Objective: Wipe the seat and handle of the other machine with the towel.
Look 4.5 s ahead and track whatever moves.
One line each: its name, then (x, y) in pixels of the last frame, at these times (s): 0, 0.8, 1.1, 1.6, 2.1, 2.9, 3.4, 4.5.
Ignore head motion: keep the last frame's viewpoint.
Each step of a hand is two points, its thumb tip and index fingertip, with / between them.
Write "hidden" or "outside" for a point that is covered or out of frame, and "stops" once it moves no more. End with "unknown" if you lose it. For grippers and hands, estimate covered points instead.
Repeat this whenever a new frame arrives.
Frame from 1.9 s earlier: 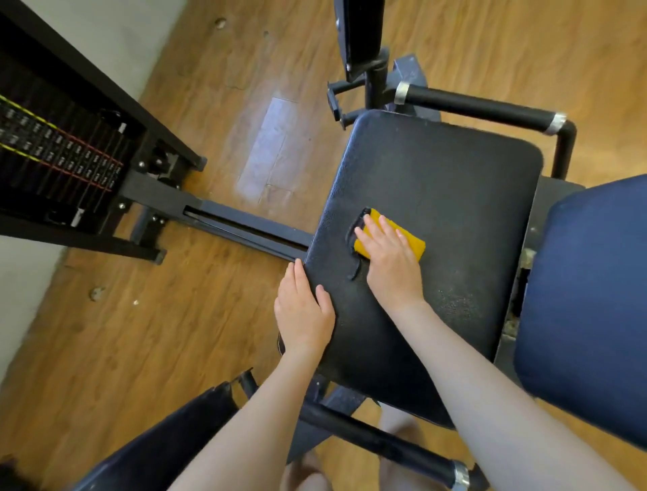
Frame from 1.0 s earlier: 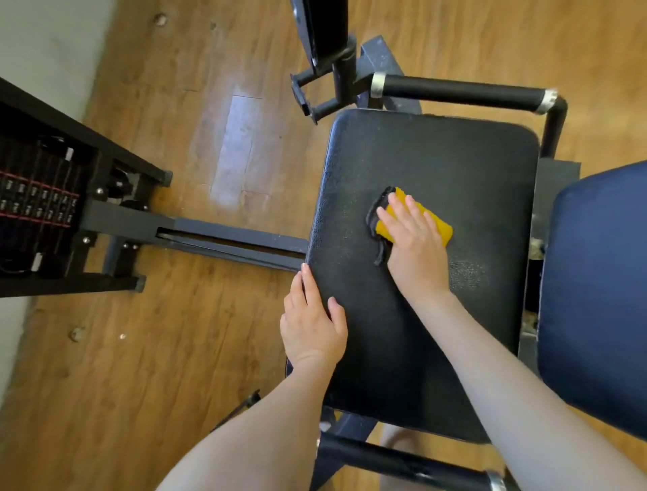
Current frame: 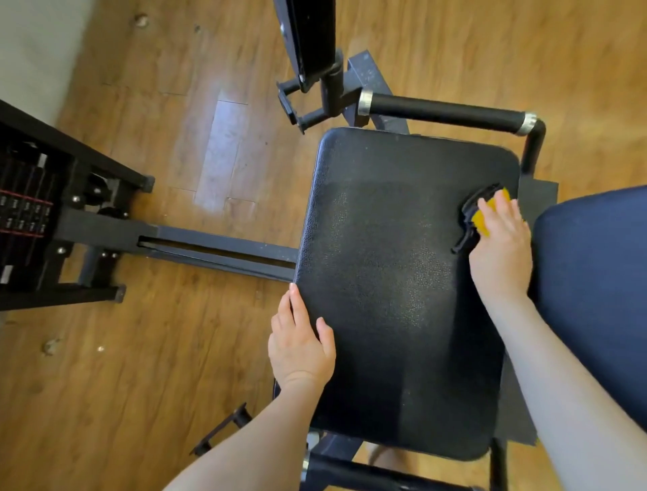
yellow towel with black trim: (487, 212) (493, 180) (386, 161) (480, 157) (364, 126) (351, 129) (474, 147) (509, 162)
right hand: (490, 232)/(483, 201) (497, 200)/(490, 165) (374, 167)/(357, 137) (469, 158)/(460, 135) (339, 128)/(336, 117) (331, 122)/(325, 113) (462, 146)/(464, 131) (479, 146)/(489, 131)

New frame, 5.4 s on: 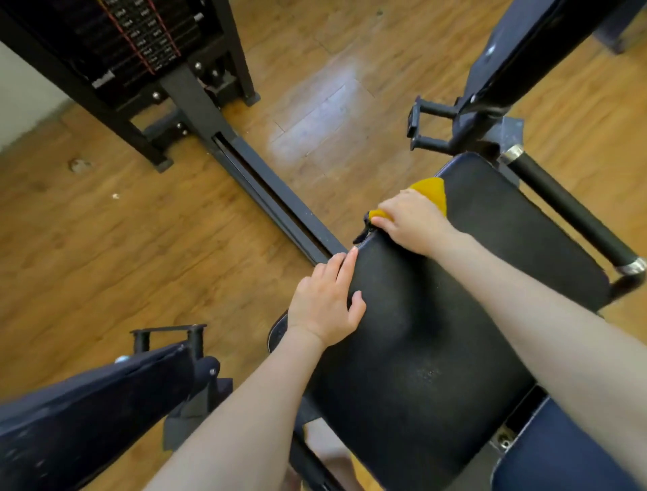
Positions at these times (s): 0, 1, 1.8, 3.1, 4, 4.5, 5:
yellow towel with black trim: (412, 202) (325, 284) (309, 339) (374, 474) (319, 462) outside outside
left hand: (362, 284)/(351, 238) (302, 406)/(251, 357) (297, 432)/(244, 375) (287, 466)/(250, 380) (251, 477)/(254, 383) (250, 483)/(254, 387) (255, 475)/(255, 384)
right hand: (370, 216)/(387, 224) (281, 296)/(301, 304) (291, 361)/(280, 319) outside/(348, 456) (287, 467)/(298, 428) outside outside/(334, 464)

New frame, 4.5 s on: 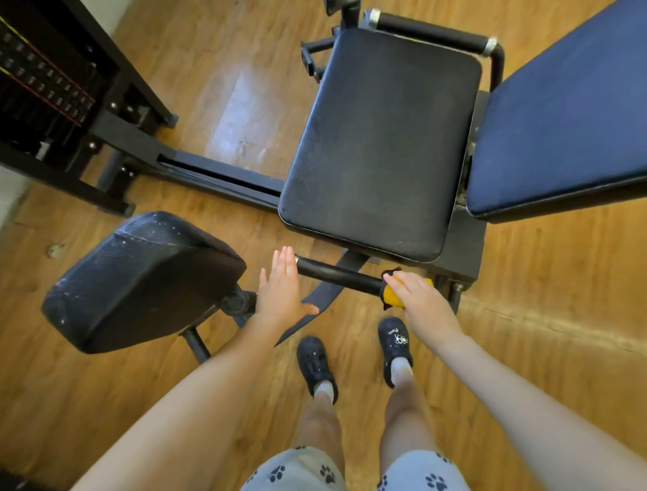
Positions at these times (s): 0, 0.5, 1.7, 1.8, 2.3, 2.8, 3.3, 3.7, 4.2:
yellow towel with black trim: (402, 290) (382, 286) (408, 45) (399, 16) (453, 27) (439, 28) (425, 27) (467, 32) (465, 84)
left hand: (321, 306)/(287, 243) (320, 299)/(287, 244) (354, 71)/(337, 53) (355, 67)/(338, 52) (351, 79)/(334, 69) (349, 84)/(334, 72) (349, 82)/(333, 72) (352, 75)/(336, 59) (356, 92)/(342, 73)
right hand: (415, 314)/(392, 278) (368, 293)/(369, 265) (383, 49)/(385, 33) (387, 21)/(385, 6) (446, 31)/(445, 19) (432, 34)/(429, 21) (421, 34)/(419, 14) (466, 39)/(461, 25) (469, 59)/(474, 55)

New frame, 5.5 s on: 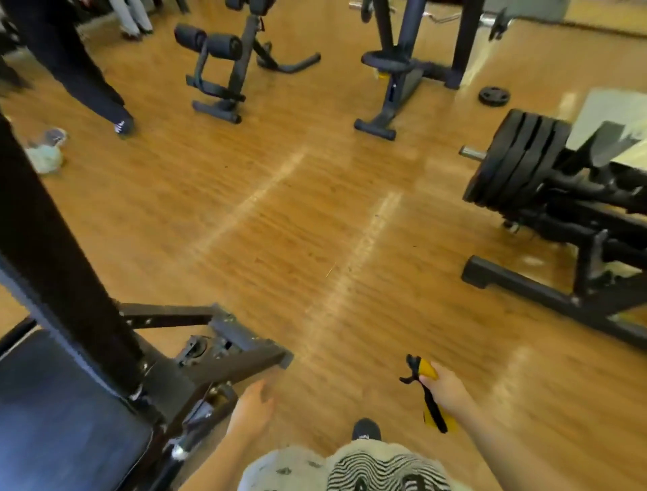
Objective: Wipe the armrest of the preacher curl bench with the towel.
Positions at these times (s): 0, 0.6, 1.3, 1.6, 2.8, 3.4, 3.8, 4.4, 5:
yellow towel with black trim: (430, 391) (434, 261) (410, 133) (397, 80) (397, 55) (407, 53) (400, 55) stops
left hand: (273, 392)/(268, 379) (309, 233)/(305, 231) (317, 114)/(313, 118) (321, 75)/(318, 79) (375, 51)/(377, 53) stops
right hand: (419, 375)/(427, 370) (428, 247)/(433, 250) (407, 123)/(412, 129) (394, 71)/(400, 74) (393, 56)/(397, 50) (405, 53)/(408, 50) (401, 54)/(400, 47) (392, 59)/(389, 52) (393, 60)/(392, 56)

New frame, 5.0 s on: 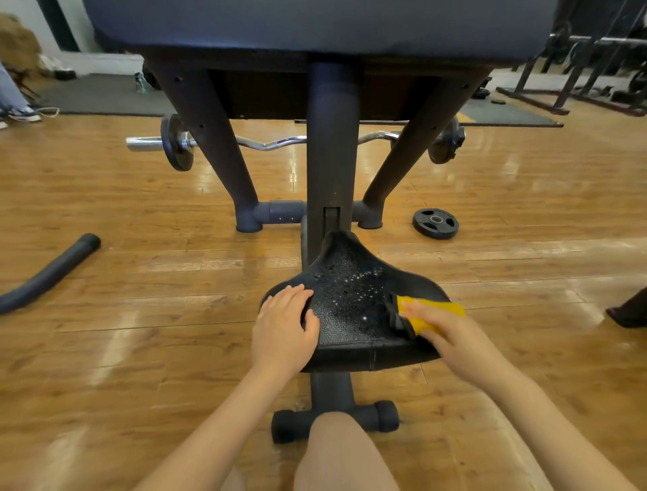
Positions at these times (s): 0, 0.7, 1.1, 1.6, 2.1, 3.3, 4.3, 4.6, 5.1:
yellow towel with black trim: (423, 315) (405, 312) (404, 262) (415, 275) (424, 322) (343, 241) (335, 243) (355, 314) (352, 243)
left hand: (308, 306)/(310, 284) (307, 304)/(310, 282) (308, 305)/(310, 282) (307, 305)/(310, 281) (307, 305)/(310, 281) (306, 304)/(311, 281) (302, 304)/(291, 279) stops
right hand: (414, 327)/(395, 306) (396, 324)/(373, 311) (398, 256)/(389, 251) (409, 272)/(403, 277) (401, 339)/(383, 314) (344, 243)/(333, 232) (332, 248)/(326, 236) (339, 331)/(311, 316) (350, 240)/(341, 232)

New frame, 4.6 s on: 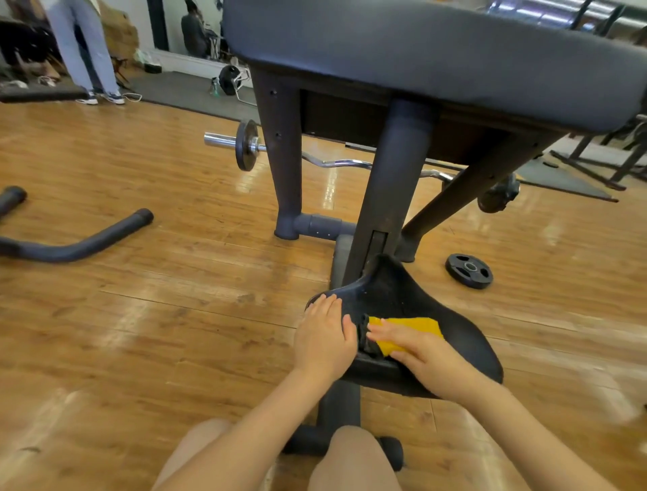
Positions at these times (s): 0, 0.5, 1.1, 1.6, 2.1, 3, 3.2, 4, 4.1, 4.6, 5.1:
yellow towel with black trim: (401, 334) (401, 268) (392, 275) (386, 289) (390, 296) (383, 288) (400, 338) (358, 289) (357, 312) (353, 331) (378, 285)
left hand: (349, 310)/(341, 289) (347, 311)/(341, 289) (346, 312)/(341, 289) (342, 313)/(335, 289) (343, 314)/(336, 291) (342, 314)/(336, 291) (342, 310)/(325, 287) (352, 363)/(309, 296) (353, 364)/(309, 296) (353, 365)/(292, 296) (353, 365)/(310, 296)
right hand: (383, 348)/(358, 326) (400, 265)/(391, 256) (394, 274)/(383, 260) (372, 285)/(355, 268) (369, 294)/(358, 278) (355, 286)/(349, 268) (366, 350)/(350, 320) (330, 287)/(326, 278) (330, 318)/(313, 298) (327, 338)/(305, 318) (372, 282)/(364, 264)

